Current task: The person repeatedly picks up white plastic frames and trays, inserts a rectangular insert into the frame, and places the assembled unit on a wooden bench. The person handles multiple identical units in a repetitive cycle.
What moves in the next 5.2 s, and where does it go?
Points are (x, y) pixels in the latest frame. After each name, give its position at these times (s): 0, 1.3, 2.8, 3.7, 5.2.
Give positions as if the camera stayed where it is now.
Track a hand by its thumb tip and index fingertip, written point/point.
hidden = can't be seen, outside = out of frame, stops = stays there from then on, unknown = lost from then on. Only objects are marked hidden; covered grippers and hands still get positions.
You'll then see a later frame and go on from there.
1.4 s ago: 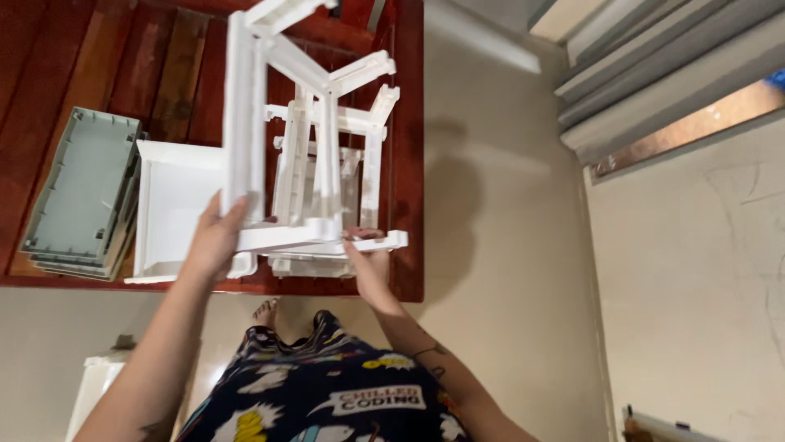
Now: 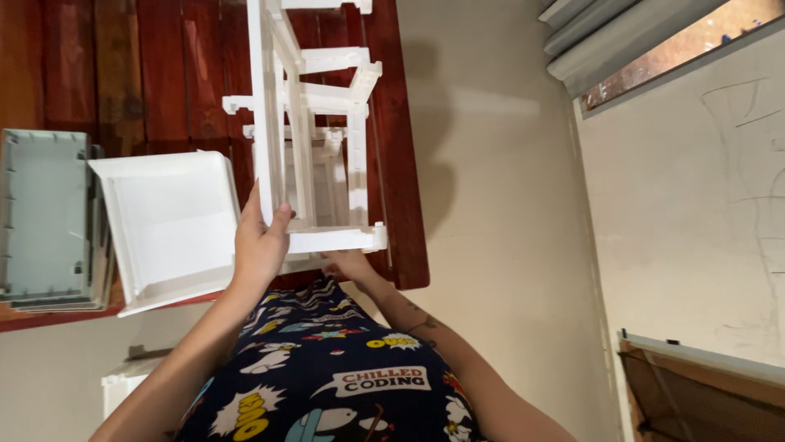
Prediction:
white plastic frame with legs: (280, 123) (186, 324) stops
white plastic drawer bin: (137, 390) (137, 390) (137, 390) (70, 303) (116, 309)
pale pink drawer front panel: hidden (186, 355) (186, 355) (116, 320) (156, 327)
left hand: (285, 204)/(270, 173) (307, 258)/(273, 225) (48, 381)/(38, 390) (62, 346)/(30, 364) (92, 355)/(69, 356)
right hand: (322, 245)/(325, 246) (320, 243)/(313, 242) (99, 284)/(105, 268) (126, 263)/(131, 228) (144, 261)/(126, 241)

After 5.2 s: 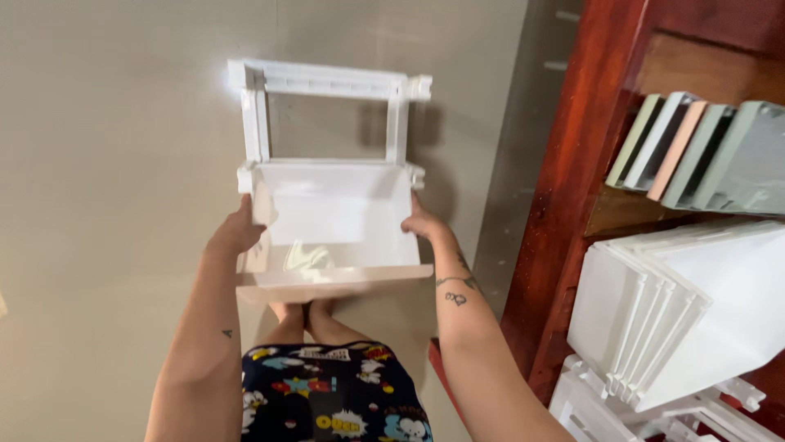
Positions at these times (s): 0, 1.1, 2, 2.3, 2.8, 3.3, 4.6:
white plastic drawer bin: (334, 221) (324, 229) outside hidden hidden hidden hidden
pale pink drawer front panel: (335, 284) (325, 288) outside hidden hidden hidden hidden
left hand: (265, 225)/(245, 191) (257, 210)/(241, 188) outside unknown
right hand: (406, 229)/(411, 189) (397, 242)/(398, 216) outside unknown

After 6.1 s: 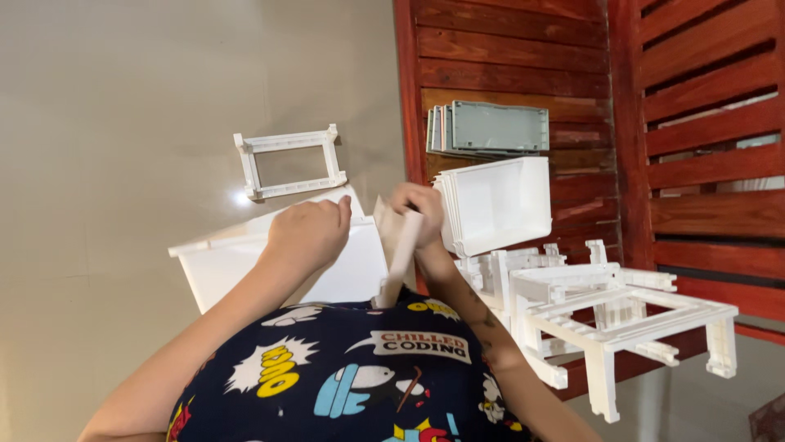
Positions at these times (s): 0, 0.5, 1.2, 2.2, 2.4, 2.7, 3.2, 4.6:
white plastic drawer bin: (276, 260) (283, 216) (224, 201) (299, 227) (299, 217) (325, 182) (380, 129) (390, 99)
pale pink drawer front panel: (399, 255) (397, 256) (435, 159) (417, 123) (433, 138) (484, 142) (531, 99) (566, 110)
left hand: (350, 202)/(330, 233) (305, 151)/(296, 182) (256, 153)/(246, 136) (333, 184)/(325, 186) (343, 182)/(331, 180) (356, 151)/(345, 153) (388, 122)/(377, 129) (418, 83)/(410, 90)
right hand: (402, 205)/(402, 214) (423, 195)/(409, 219) (401, 236)/(409, 233) (389, 210)/(396, 196) (385, 230)/(387, 218) (421, 212)/(420, 203) (464, 160)/(469, 161) (415, 143)/(426, 122)

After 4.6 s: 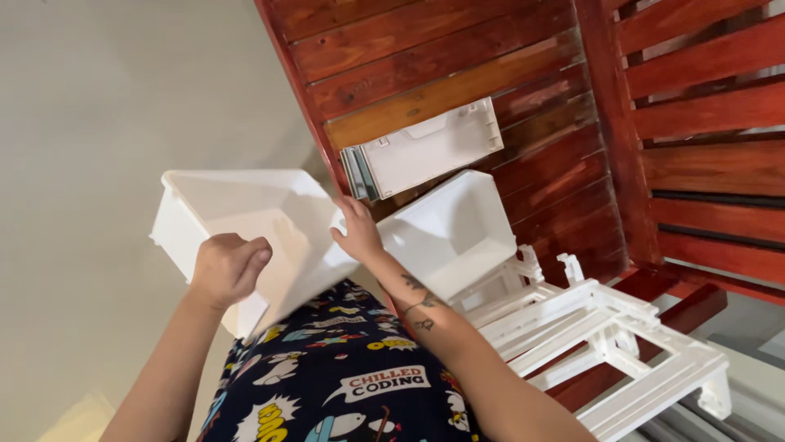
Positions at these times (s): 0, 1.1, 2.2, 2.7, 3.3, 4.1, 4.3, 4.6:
white plastic drawer bin: (258, 246) (425, 228) (462, 238) (452, 251) stops
white base frame with black wheels: (219, 236) (219, 236) (219, 236) (219, 236) (219, 236) (219, 236) (227, 251) (223, 264)
left hand: (269, 250)/(265, 257) (314, 257)/(322, 241) (398, 256)/(391, 248) (364, 272)/(349, 253) (229, 369)/(223, 362) (219, 324)/(205, 320) (219, 302)/(197, 302) (200, 300)/(180, 300)
right hand: (333, 232)/(339, 200) (423, 302)/(446, 283) (450, 288)/(473, 296) (404, 285)/(425, 264) (312, 338)/(305, 323) (288, 264)/(291, 243) (290, 253)/(296, 230) (289, 245)/(293, 233)

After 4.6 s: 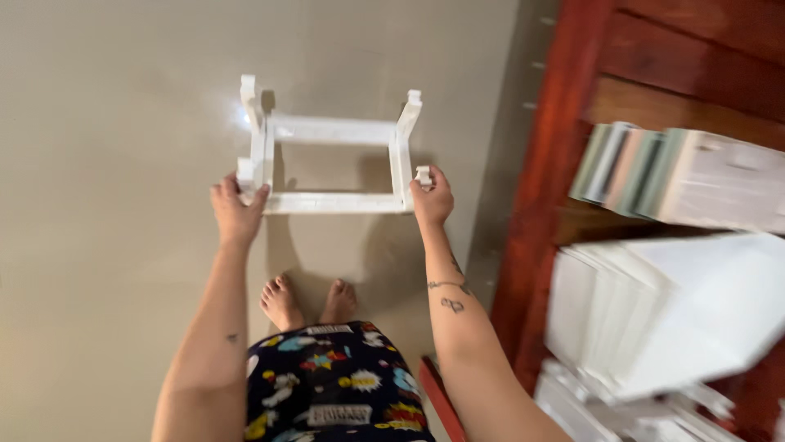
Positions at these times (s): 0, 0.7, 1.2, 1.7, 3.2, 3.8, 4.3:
white base frame with black wheels: (334, 160) outside outside outside (283, 391) (306, 361) (322, 258)
left hand: (265, 190)/(238, 174) outside unknown

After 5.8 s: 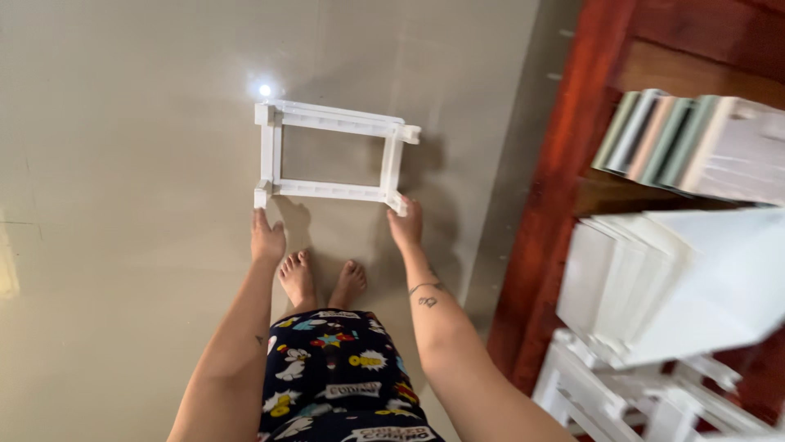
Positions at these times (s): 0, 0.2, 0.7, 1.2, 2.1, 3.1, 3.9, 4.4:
white plastic frame with legs: (699, 420) (699, 420) (699, 420) (699, 420) (683, 360) (731, 225) (332, 214) (326, 148)
white base frame with black wheels: (332, 155) (311, 166) stops
left hand: (278, 221)/(261, 205) (299, 253)/(302, 240) outside outside outside outside outside outside/(93, 346)
right hand: (389, 210)/(401, 197) (371, 243)/(387, 213) outside outside outside outside outside (528, 391)/(489, 346)

